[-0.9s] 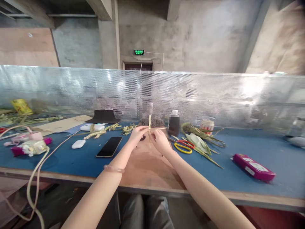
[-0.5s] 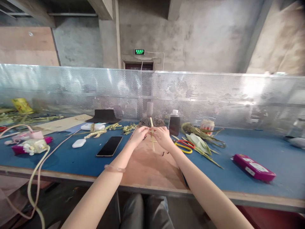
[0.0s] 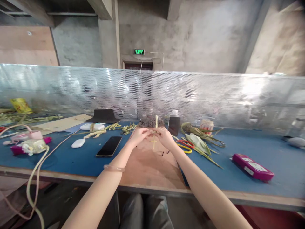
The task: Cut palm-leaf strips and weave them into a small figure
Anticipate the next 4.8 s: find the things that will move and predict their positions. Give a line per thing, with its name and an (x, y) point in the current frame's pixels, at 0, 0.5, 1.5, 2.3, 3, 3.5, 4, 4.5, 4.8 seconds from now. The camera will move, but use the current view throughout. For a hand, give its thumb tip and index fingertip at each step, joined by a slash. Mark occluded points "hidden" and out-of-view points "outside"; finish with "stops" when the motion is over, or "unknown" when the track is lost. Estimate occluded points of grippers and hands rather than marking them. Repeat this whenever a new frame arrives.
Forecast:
right hand: (154, 133)/(151, 131) (155, 133)/(152, 129) (152, 140)/(150, 128) (151, 133)/(153, 121) (154, 130)/(153, 129) (153, 131)/(151, 130) (154, 131)/(153, 131) (154, 132)/(152, 130) (154, 132)/(155, 127)

